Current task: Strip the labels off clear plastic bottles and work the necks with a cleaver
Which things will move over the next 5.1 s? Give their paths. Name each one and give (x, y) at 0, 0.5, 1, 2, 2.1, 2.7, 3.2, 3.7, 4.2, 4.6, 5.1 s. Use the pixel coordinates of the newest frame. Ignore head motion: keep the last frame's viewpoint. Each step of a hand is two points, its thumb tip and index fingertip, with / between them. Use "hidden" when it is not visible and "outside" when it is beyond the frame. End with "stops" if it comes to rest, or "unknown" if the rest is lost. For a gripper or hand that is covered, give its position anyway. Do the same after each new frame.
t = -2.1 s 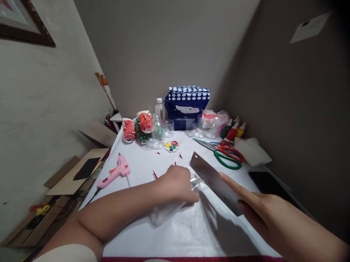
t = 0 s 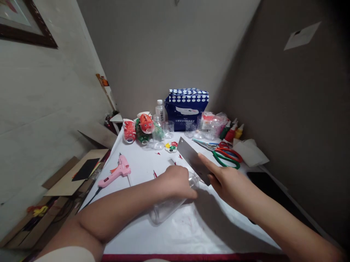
steel cleaver: (196, 162) (206, 172) (216, 183) (218, 187) (218, 187) (198, 166) (217, 185) (190, 160) (219, 188) (199, 168) (201, 167)
left hand: (196, 196)/(185, 183) (199, 195)/(186, 184) (197, 196)/(186, 183) (202, 204)/(182, 188) (199, 204)/(183, 186) (197, 198)/(184, 187) stops
right hand: (214, 176)/(200, 154) (228, 188)/(211, 163) (242, 206)/(222, 176) (247, 218)/(225, 179) (248, 219)/(223, 181) (220, 181)/(202, 158) (246, 208)/(220, 175) (206, 167)/(191, 149) (253, 217)/(229, 181) (230, 194)/(202, 165) (225, 188)/(205, 160)

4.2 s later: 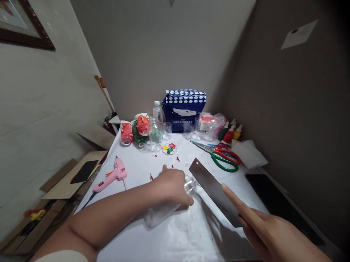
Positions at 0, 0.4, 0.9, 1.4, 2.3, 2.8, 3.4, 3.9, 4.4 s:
steel cleaver: (216, 193) (196, 172) (198, 170) (201, 176) (210, 186) (192, 166) (197, 172) (203, 180) (200, 173)
right hand: (251, 224)/(226, 186) (227, 200)/(199, 169) (223, 193)/(202, 163) (228, 201)/(204, 168) (245, 219)/(213, 178) (217, 191)/(196, 161) (220, 192)/(200, 163) (232, 209)/(209, 174) (224, 193)/(204, 163)

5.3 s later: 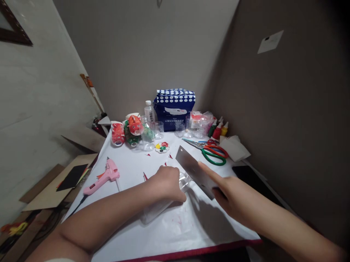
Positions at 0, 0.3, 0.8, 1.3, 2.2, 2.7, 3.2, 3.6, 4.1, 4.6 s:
steel cleaver: (197, 173) (185, 159) (206, 183) (188, 162) (192, 169) (196, 172) (200, 177) (197, 174) (202, 179) (188, 163)
right hand: (218, 190)/(201, 162) (201, 171)/(188, 148) (231, 201)/(212, 171) (206, 179)/(194, 154) (215, 190)/(196, 161) (217, 189)/(199, 161) (224, 200)/(204, 169) (222, 199)/(199, 167) (227, 202)/(206, 170) (205, 176)/(194, 152)

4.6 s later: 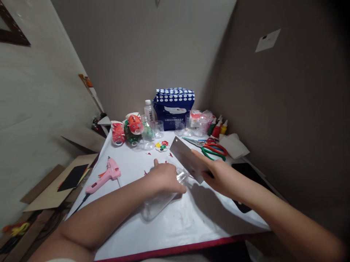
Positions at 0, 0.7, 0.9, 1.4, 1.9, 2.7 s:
steel cleaver: (188, 161) (186, 159) (195, 168) (184, 157) (202, 176) (202, 175)
left hand: (184, 190)/(173, 181) (184, 192)/(175, 181) (183, 194)/(175, 182) (183, 194)/(175, 180) (182, 194)/(175, 180) (191, 194)/(175, 179)
right hand: (204, 173)/(193, 150) (202, 170)/(190, 148) (215, 185)/(200, 159) (202, 172)/(190, 149) (224, 195)/(206, 166) (224, 195)/(205, 165)

